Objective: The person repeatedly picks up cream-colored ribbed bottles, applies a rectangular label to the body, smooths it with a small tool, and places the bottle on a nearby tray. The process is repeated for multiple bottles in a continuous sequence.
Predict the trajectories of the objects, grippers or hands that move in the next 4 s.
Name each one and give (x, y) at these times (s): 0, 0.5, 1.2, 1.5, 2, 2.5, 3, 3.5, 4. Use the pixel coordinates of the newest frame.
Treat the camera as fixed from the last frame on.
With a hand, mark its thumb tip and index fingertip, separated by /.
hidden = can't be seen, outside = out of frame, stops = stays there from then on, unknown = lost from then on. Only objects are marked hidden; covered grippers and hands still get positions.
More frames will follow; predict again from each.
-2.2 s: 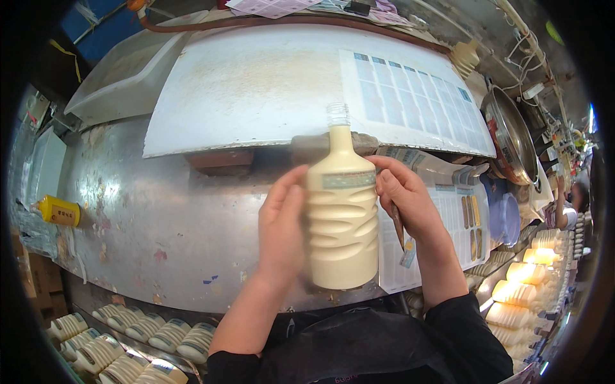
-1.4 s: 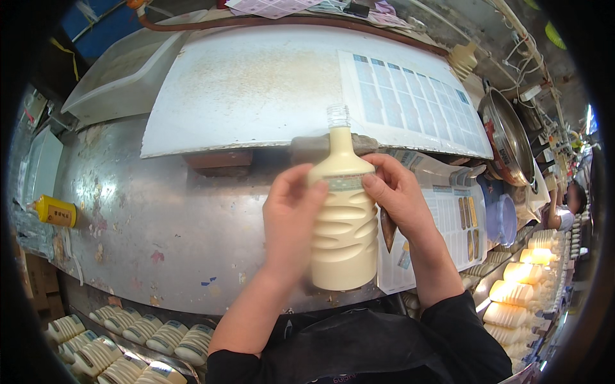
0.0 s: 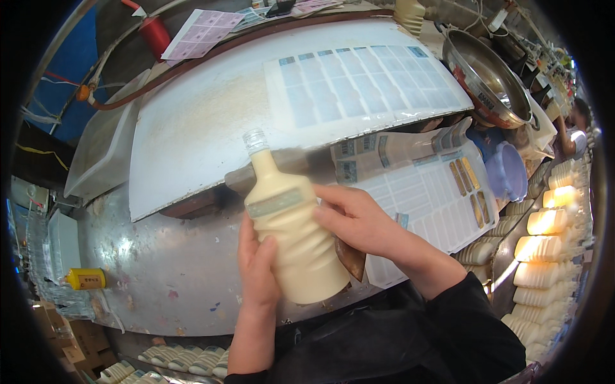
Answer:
flat brown scraper: (352, 259) (357, 241) (347, 235) (353, 229) (349, 232) (348, 227) (345, 232) (261, 154) (311, 146)
left hand: (274, 236)/(262, 198) (273, 233)/(246, 200) (255, 209)/(253, 194) (237, 207)/(252, 191) (256, 205)/(257, 192) (247, 204)/(255, 190) (256, 207)/(254, 192) (241, 204)/(256, 187) (275, 219)/(263, 194)
right hand: (313, 212)/(298, 194) (317, 200)/(307, 175) (307, 185)/(301, 176) (313, 177)/(301, 172) (308, 181)/(302, 175) (311, 175)/(300, 173) (306, 185)/(300, 177) (271, 163)/(271, 132) (320, 147)/(317, 120)

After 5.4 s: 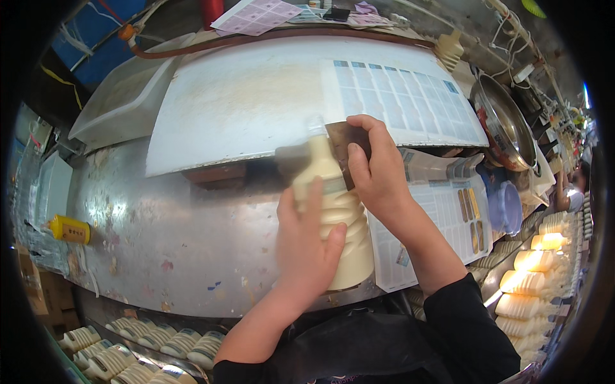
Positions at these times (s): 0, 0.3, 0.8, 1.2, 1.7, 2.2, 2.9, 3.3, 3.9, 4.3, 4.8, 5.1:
cream ribbed bottle: (338, 216) (333, 214) (327, 216) (349, 266) (329, 215) (325, 213) (317, 215) (317, 213) (323, 207) (326, 208) (325, 207) (328, 212)
flat brown scraper: (345, 144) (355, 138) (358, 141) (349, 141) (339, 140) (351, 142) (389, 227) hidden hidden hidden hidden (369, 302)
blue barcode label: hidden hidden hidden hidden hidden hidden hidden (377, 218) (385, 282) (352, 258) (335, 270) (337, 272)
left hand: (337, 227)/(306, 179) (330, 230)/(290, 179) (333, 235)/(288, 190) (348, 227)/(304, 188) (329, 227)/(288, 175) (318, 227)/(277, 179) (322, 261)/(278, 217) (323, 262)/(278, 219) (319, 266)/(289, 232) (318, 263)/(291, 230) (315, 248)/(292, 226) (322, 263)/(292, 230)
right hand: (356, 146)/(352, 120) (364, 142)/(365, 119) (364, 146)/(366, 122) (293, 148)/(292, 136) (354, 147)/(353, 124) (362, 151)/(364, 126) (391, 194)/(386, 184) (375, 246)/(373, 229) (388, 296)/(385, 286) (358, 282)/(355, 268) (350, 295)/(350, 284) (355, 263)/(370, 232)

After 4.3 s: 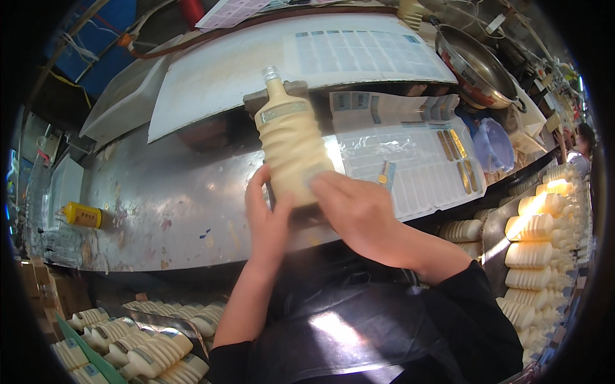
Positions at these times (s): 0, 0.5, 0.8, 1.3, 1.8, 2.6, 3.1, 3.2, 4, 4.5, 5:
blue barcode label: (315, 177) (307, 198) (310, 202) (307, 195) stops
left hand: (292, 194)/(267, 169) (287, 180)/(267, 166) (295, 194)/(267, 168) (295, 193)/(267, 168) (295, 192)/(266, 169) (297, 192)/(267, 168) (295, 195)/(267, 168) (296, 195)/(267, 169) (293, 196)/(266, 169) (297, 196)/(266, 168) (303, 199)/(267, 170)
right hand: (326, 204)/(319, 185) (323, 221)/(320, 207) (325, 190)/(338, 163) (319, 187)/(327, 160) (318, 186)/(325, 166) (318, 186)/(324, 162) (317, 191)/(324, 162) (317, 191)/(324, 162) (322, 190)/(324, 160) (321, 190)/(325, 162) (319, 188)/(325, 167)

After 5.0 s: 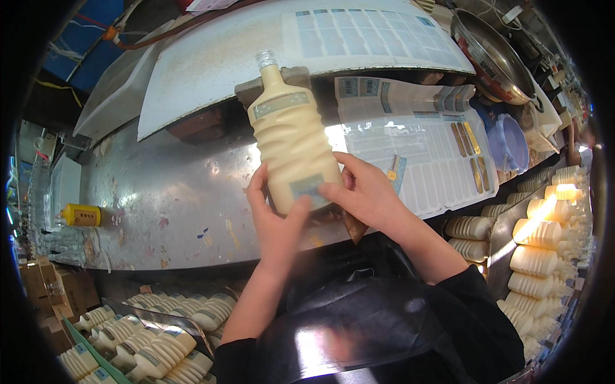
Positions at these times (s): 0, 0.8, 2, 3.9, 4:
flat brown scraper: (355, 228) (355, 226) hidden (354, 209) (355, 198)
left hand: (305, 199)/(265, 166) (306, 198)/(265, 166) (269, 191)/(262, 167) (288, 189)/(263, 165) (285, 188)/(262, 166)
right hand: (322, 189)/(329, 162) (322, 189)/(328, 156) (331, 215)/(323, 205) (339, 170)/(336, 152) (343, 163)/(338, 150)

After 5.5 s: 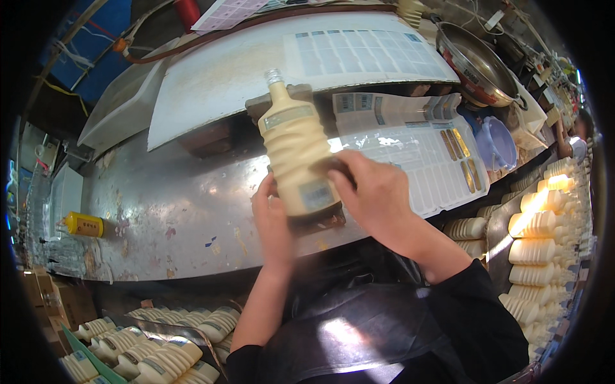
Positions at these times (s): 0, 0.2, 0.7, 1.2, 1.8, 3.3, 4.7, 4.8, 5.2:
cream ribbed bottle: (298, 150) (298, 148) (299, 151) (300, 153) (295, 159) (294, 153) stops
flat brown scraper: (331, 171) (324, 177) (338, 198) (315, 150) (291, 101) hidden (440, 208) (441, 214) (448, 238)
gold strip label: (448, 145) (448, 145) (448, 145) (448, 145) (448, 145) (448, 145) (431, 168) (432, 177) (436, 192)
left hand: (279, 197)/(273, 177) (315, 196)/(270, 173) (293, 199)/(270, 177) (281, 217)/(276, 191) (307, 217)/(278, 190) (304, 211)/(292, 177) (285, 204)/(273, 181) stops
right hand: (332, 175)/(335, 160) (328, 180)/(334, 162) (334, 224)/(326, 221) (309, 233)/(292, 223) (303, 104)/(299, 90) (387, 230)/(389, 213) (441, 184)/(436, 170) (443, 203)/(441, 184) (449, 206)/(449, 219)

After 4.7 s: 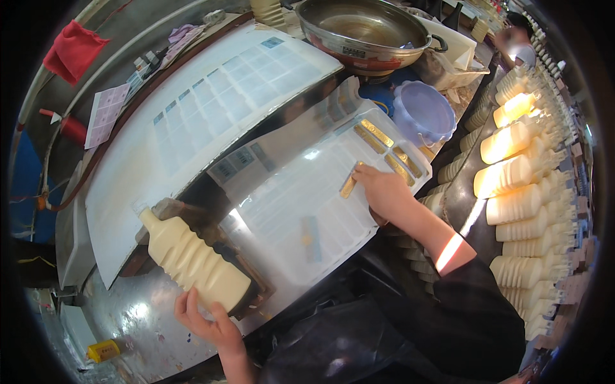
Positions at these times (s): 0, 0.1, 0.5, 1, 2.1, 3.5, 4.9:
flat brown scraper: (379, 217) (384, 221) (405, 236) (380, 235) (226, 247) (231, 251) (229, 253)
gold strip label: (351, 181) (355, 190) (371, 199) hidden (167, 240) stops
left hand: (212, 303)/(193, 289) (212, 305)/(193, 289) (211, 302)/(195, 287) (214, 282)/(180, 265) (163, 247)/(167, 236) (166, 245)/(158, 238) (169, 245)/(162, 238)
right hand: (370, 191)/(358, 177) (382, 208)/(371, 189) (392, 204)/(399, 214) (362, 202)/(367, 199) (186, 227)/(198, 225) (185, 223)/(187, 216) (184, 231)/(191, 219)

